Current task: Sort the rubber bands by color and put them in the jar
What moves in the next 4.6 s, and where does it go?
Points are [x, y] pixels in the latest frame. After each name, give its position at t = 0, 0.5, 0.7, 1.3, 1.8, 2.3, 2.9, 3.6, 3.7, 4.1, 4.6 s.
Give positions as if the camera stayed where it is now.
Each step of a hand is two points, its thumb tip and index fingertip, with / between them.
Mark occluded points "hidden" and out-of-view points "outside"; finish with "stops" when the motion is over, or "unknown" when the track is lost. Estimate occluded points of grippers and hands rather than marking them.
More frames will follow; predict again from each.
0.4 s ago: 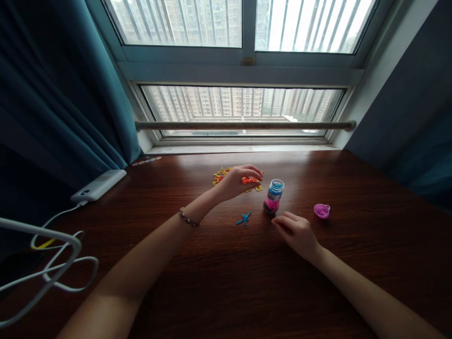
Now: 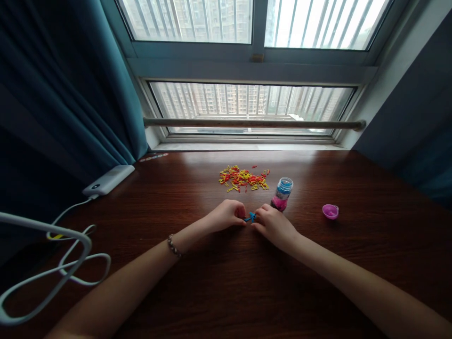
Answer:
small clear jar: [282, 195] [282, 195] [282, 195] [282, 195] [282, 195] [282, 195] [280, 197] [281, 193] [286, 189] [310, 189] [315, 191]
bunch of blue rubber bands: [251, 218] [252, 214] [249, 208] [248, 205] [272, 189] [282, 181] hidden hidden hidden hidden hidden
left hand: [247, 225]/[246, 220] [245, 216]/[244, 217] [247, 212]/[246, 213] [248, 211]/[252, 208] [257, 235]/[269, 208] [258, 230]/[269, 213] [258, 236]/[270, 225] [257, 237]/[268, 228] [257, 236]/[267, 228] [257, 236]/[267, 229] [248, 219]/[256, 214]
right hand: [256, 224]/[257, 222] [259, 214]/[256, 217] [254, 210]/[251, 212] [253, 209]/[250, 211] [278, 195]/[275, 198] [289, 182]/[284, 187] [284, 191]/[286, 194] [288, 184]/[284, 185] [293, 182]/[289, 183] [319, 183]/[315, 183] [326, 186]/[323, 185]

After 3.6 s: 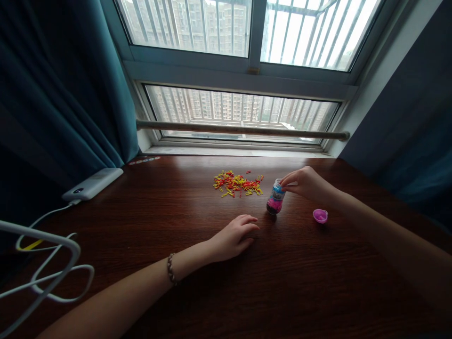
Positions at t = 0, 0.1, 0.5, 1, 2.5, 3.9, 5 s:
small clear jar: [275, 198] [279, 194] [302, 194] [306, 196] [308, 193] stops
yellow rubber band: hidden hidden hidden hidden hidden [256, 194] [248, 226]
left hand: [252, 241]/[263, 233] [252, 241]/[262, 233] [252, 241]/[262, 233] [243, 224]/[251, 218] [237, 207]/[237, 212] [251, 238]/[252, 239] [225, 197]/[233, 194]
right hand: [282, 189]/[278, 190] [287, 188]/[283, 189] [311, 188]/[306, 188] [317, 192]/[314, 190] [262, 188]/[264, 184] [258, 194]/[257, 191] [248, 220]/[243, 222]

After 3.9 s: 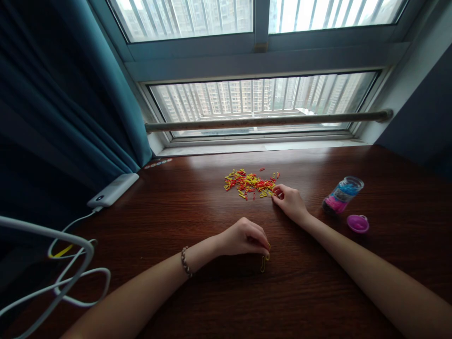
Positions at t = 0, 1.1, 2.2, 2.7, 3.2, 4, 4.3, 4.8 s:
yellow rubber band: [272, 195] [265, 237] stops
yellow rubber band: hidden hidden [240, 194] [240, 194] [240, 193] [254, 250] stops
yellow rubber band: hidden hidden hidden hidden hidden [267, 193] [265, 201] [289, 241]
left hand: [269, 256]/[270, 254] [237, 201]/[246, 197] [259, 228]/[258, 230] [238, 199]/[244, 197] [238, 198]/[244, 195] [250, 208]/[251, 209] [222, 188]/[224, 189] [224, 190]/[228, 188]
right hand: [274, 196]/[273, 193] [265, 233]/[258, 233] [271, 196]/[264, 194] [272, 198]/[265, 200] [266, 200]/[260, 208] [273, 192]/[267, 195] [273, 196]/[267, 201] [275, 192]/[268, 196]

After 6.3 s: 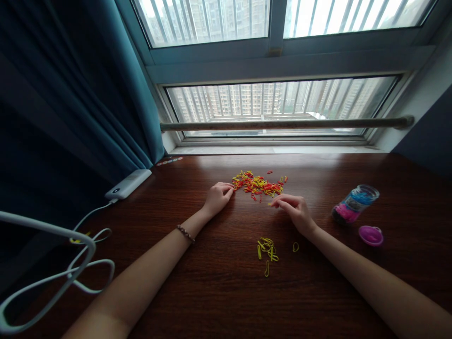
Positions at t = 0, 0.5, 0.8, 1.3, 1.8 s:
yellow rubber band: [270, 204] [262, 222] stops
yellow rubber band: [235, 187] [235, 186] [259, 224] [263, 232] [263, 232]
left hand: [233, 189]/[236, 191] [233, 187]/[237, 188] [257, 220]/[260, 225] [251, 204]/[254, 207] [241, 197]/[247, 191]
right hand: [278, 201]/[272, 207] [282, 193]/[275, 199] [275, 199]/[270, 200] stops

